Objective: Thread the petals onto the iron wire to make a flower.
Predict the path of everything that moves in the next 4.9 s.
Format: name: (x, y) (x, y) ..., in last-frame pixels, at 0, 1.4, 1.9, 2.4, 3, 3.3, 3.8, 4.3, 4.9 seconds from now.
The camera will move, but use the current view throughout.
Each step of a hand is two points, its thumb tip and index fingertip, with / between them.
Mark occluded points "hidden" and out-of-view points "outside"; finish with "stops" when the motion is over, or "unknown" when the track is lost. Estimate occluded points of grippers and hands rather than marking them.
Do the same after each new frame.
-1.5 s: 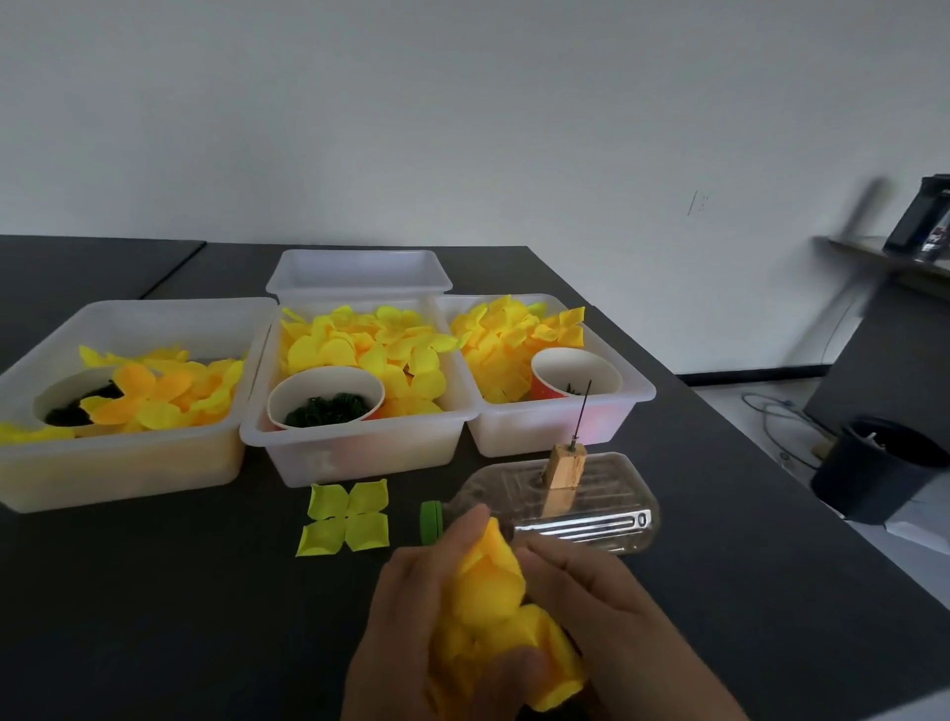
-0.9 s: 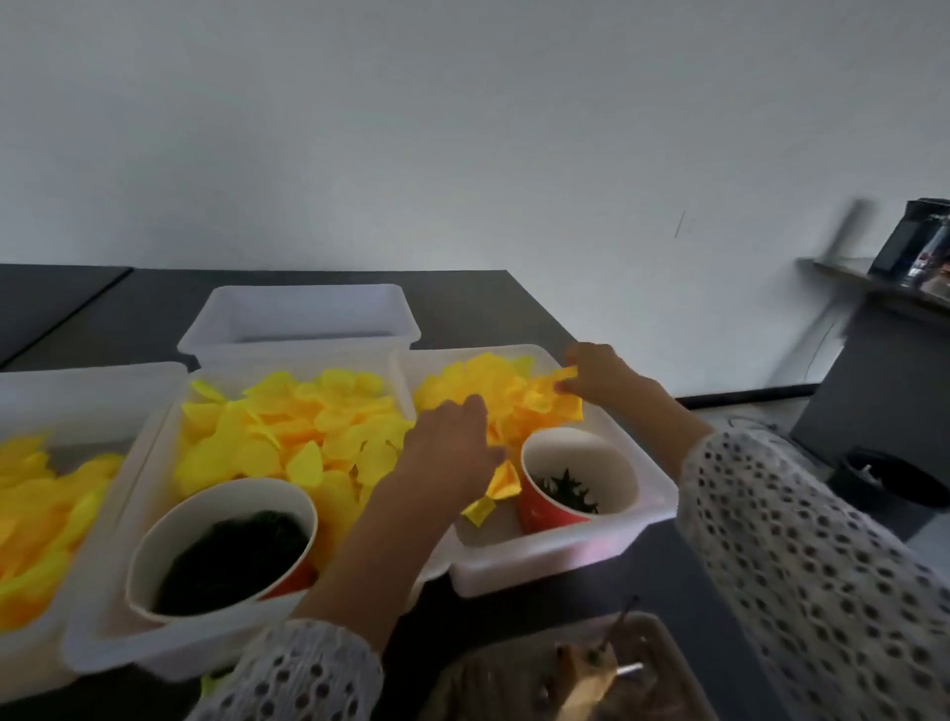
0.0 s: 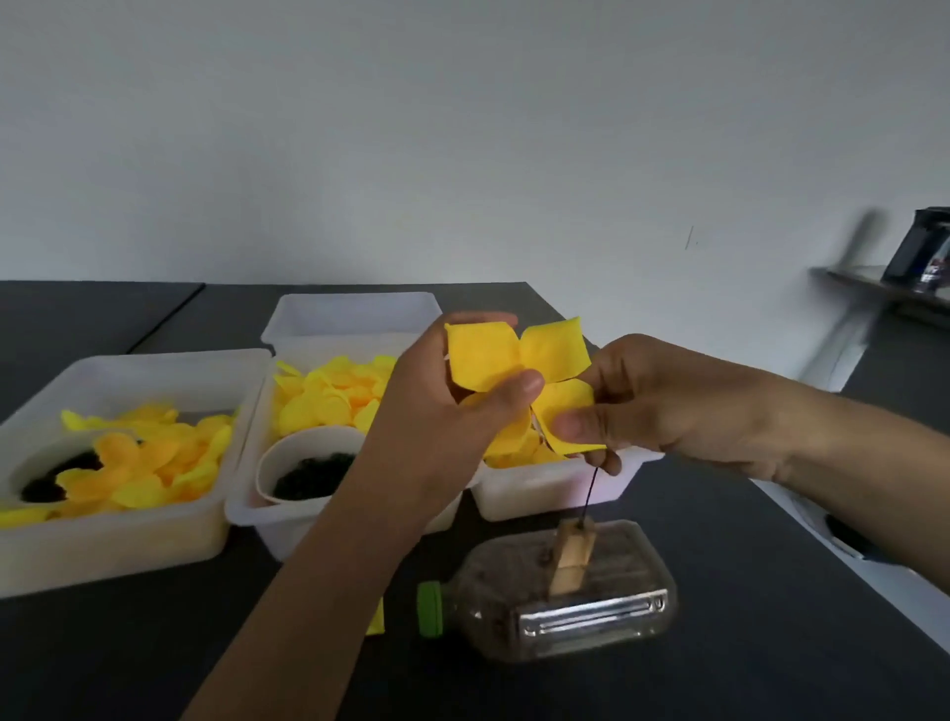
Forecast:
stack of pointed yellow petals: (522, 387) outside outside outside outside outside outside outside outside
loose bunch of pointed yellow petals: hidden hidden (151, 675) (396, 689) outside outside (217, 711) outside outside
left hand: (535, 377)/(516, 329) (364, 681)/(375, 705) (81, 642)/(100, 640) outside outside (308, 720)/(329, 709) (157, 656)/(147, 654) outside outside
right hand: (548, 425)/(590, 459) outside outside outside outside outside outside outside outside

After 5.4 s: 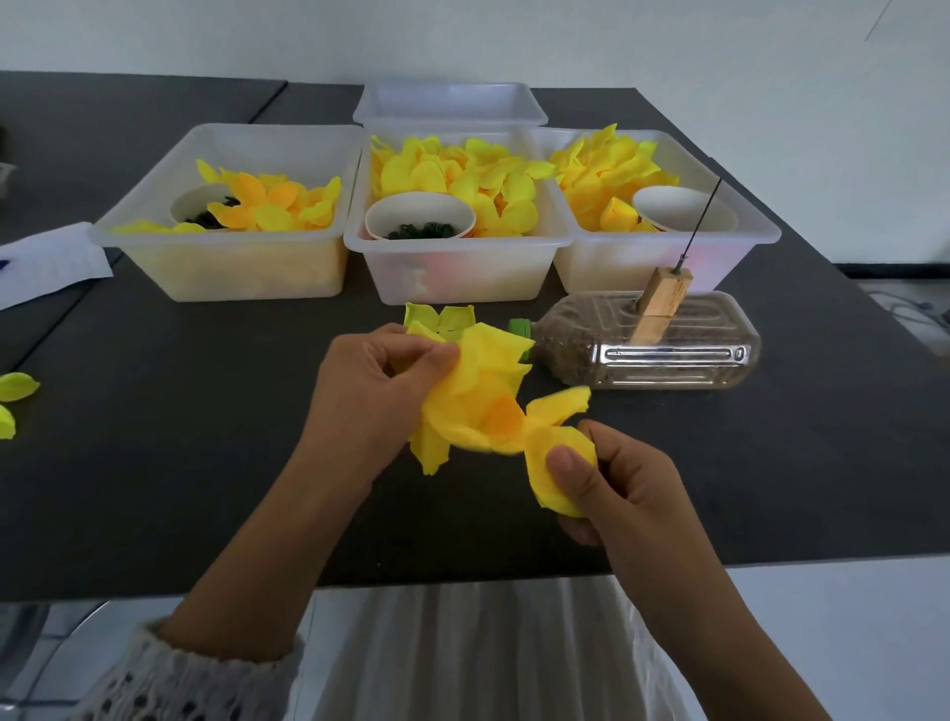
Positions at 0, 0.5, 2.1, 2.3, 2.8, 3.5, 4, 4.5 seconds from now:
stack of pointed yellow petals: (527, 434) (538, 457) hidden hidden hidden (594, 449) (593, 461) (607, 354)
loose bunch of pointed yellow petals: (453, 389) (374, 392) hidden hidden (631, 168) stops
left hand: (454, 344)/(465, 349) (354, 308)/(385, 348) unknown
right hand: (555, 452)/(545, 485) (566, 482)/(554, 501) unknown

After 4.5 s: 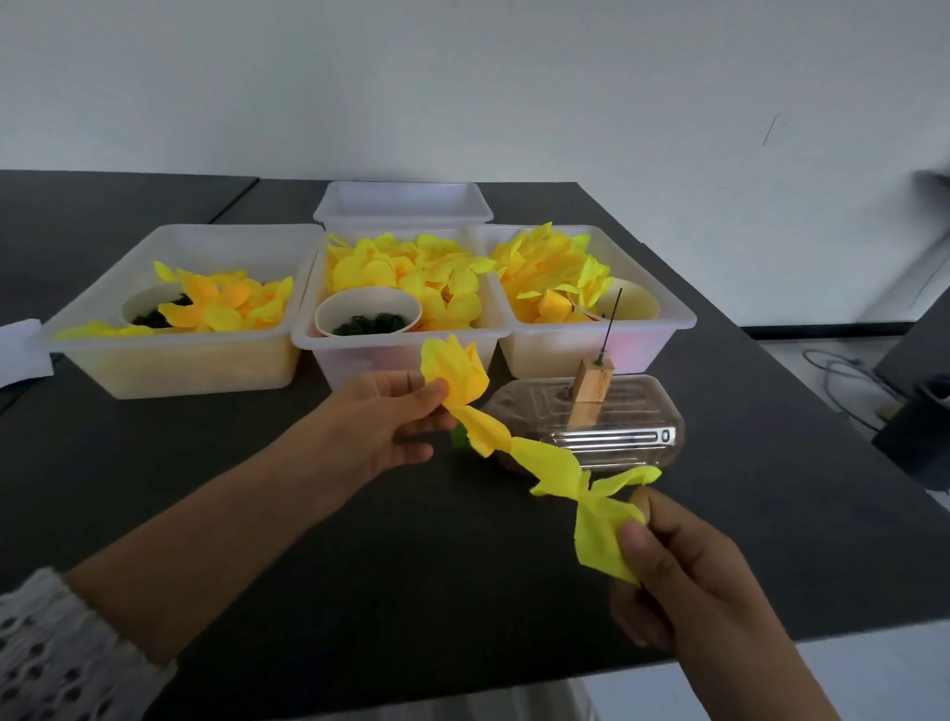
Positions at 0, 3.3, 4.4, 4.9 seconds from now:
stack of pointed yellow petals: (527, 453) (463, 425) (445, 473) (436, 476)
left hand: (449, 386)/(458, 397) (410, 366)/(469, 404) (436, 491)/(454, 472) (431, 471)/(439, 500)
right hand: (614, 524)/(603, 558) (491, 446)/(484, 472) (449, 520)/(432, 525) (450, 501)/(431, 522)

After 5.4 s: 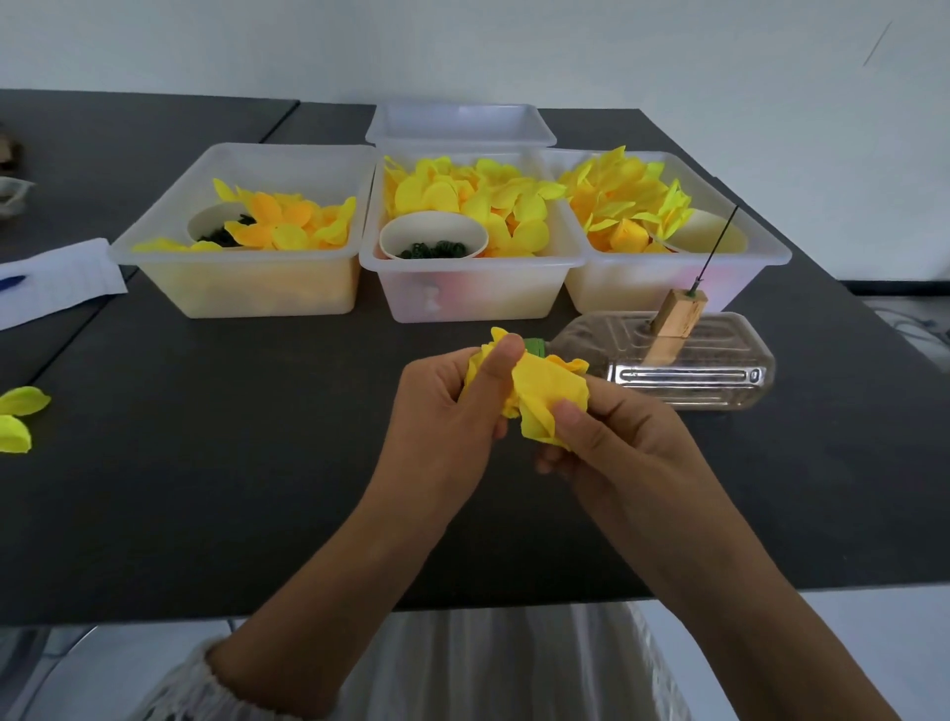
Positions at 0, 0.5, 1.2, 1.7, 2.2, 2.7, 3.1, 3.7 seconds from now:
stack of pointed yellow petals: (537, 387) (529, 386) (478, 334) (523, 391) (506, 374) (411, 302) (499, 345) (575, 369)
left hand: (512, 336)/(518, 399) (486, 321)/(501, 353) (479, 349)/(487, 357) (525, 373)/(536, 404) (463, 318)/(485, 384) (437, 310)/(452, 334) (516, 343)/(524, 396) (574, 391)/(565, 419)
right hand: (560, 398)/(516, 398) (615, 411)/(559, 456) (606, 433)/(635, 412) (535, 422)/(504, 441) (497, 424)/(496, 447) (587, 429)/(606, 409) (603, 404)/(589, 395) (578, 376)/(564, 415)

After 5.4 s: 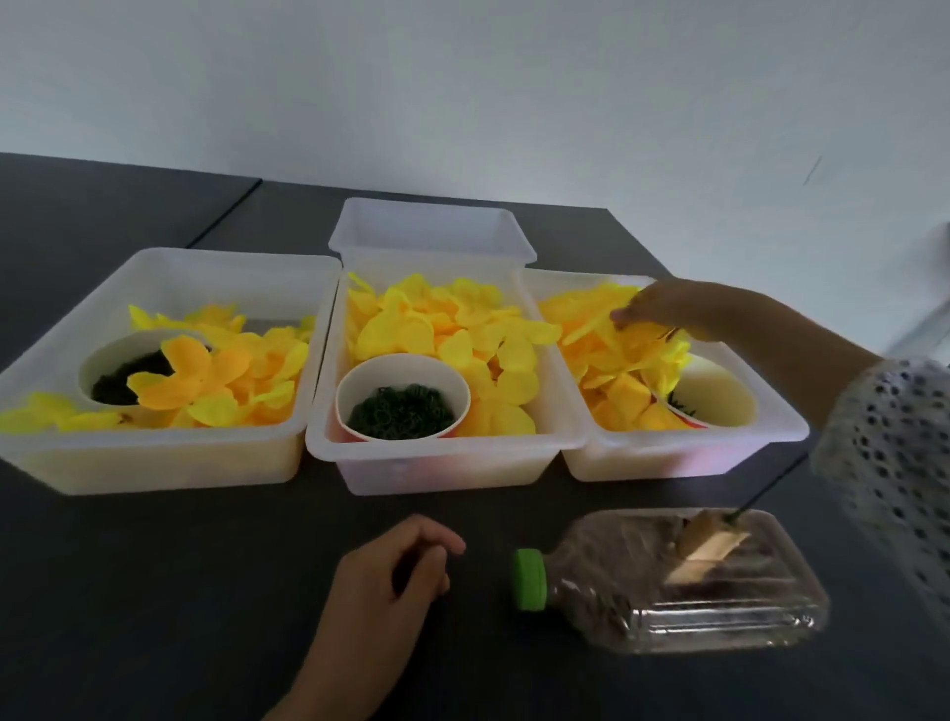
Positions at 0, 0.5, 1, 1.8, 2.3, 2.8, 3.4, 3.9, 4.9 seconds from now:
plastic bottle stand with wooden block and wire: (680, 580) (680, 580) (668, 577) (443, 637) (452, 645) stops
left hand: (436, 545)/(464, 551) (437, 549)/(461, 560) (499, 573)/(519, 530) (283, 631)/(288, 604) (35, 481)/(13, 438) unknown
right hand: (608, 315)/(622, 323) outside (794, 555)/(768, 502) (557, 595)/(553, 557) (608, 555)/(572, 542) unknown

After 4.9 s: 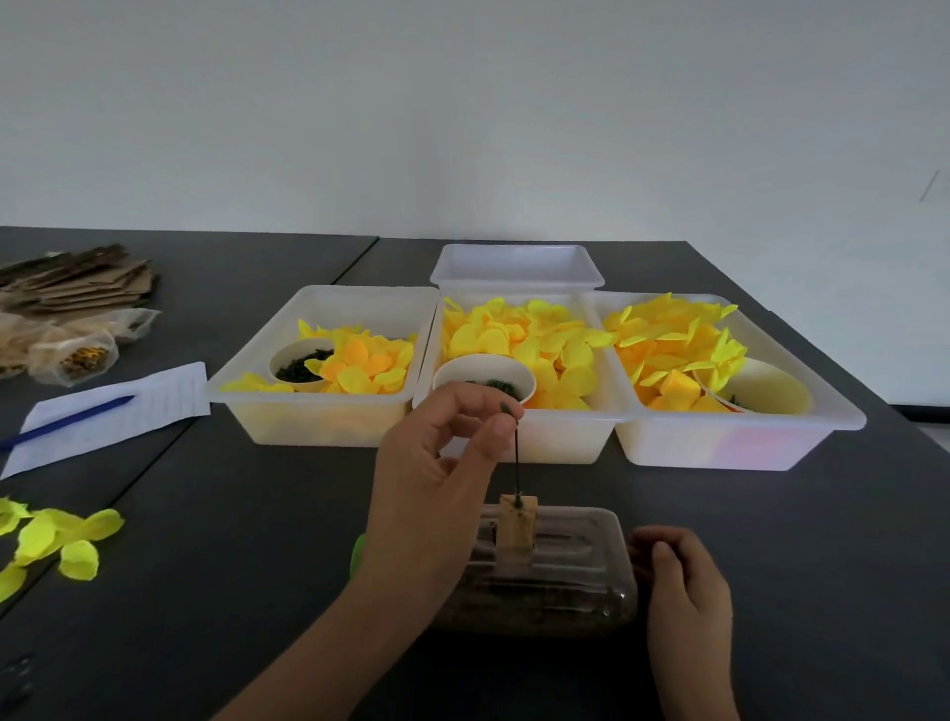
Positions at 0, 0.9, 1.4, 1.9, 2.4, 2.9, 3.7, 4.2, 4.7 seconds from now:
small green plastic flower piece: (517, 421) (522, 503) (522, 502) (522, 502) hidden hidden hidden hidden hidden
yellow petal with four rounded lobes: hidden hidden hidden (444, 326) (548, 422) (529, 434) (520, 426) (521, 449) (521, 474)
left hand: (507, 417)/(524, 414) (522, 483)/(535, 482) (386, 379)/(374, 373) (427, 305)/(431, 327) (542, 408)/(530, 388) (511, 427)/(509, 386) (475, 420)/(491, 389) (480, 443)/(501, 421) (494, 471)/(501, 452)
right hand: (658, 544)/(631, 538) (655, 546)/(628, 539) (650, 547)/(625, 539) (651, 543)/(626, 530) (541, 409)/(518, 422) (530, 438)/(517, 448) (538, 417)/(503, 439) (545, 431)/(522, 468) (541, 456)/(523, 502)

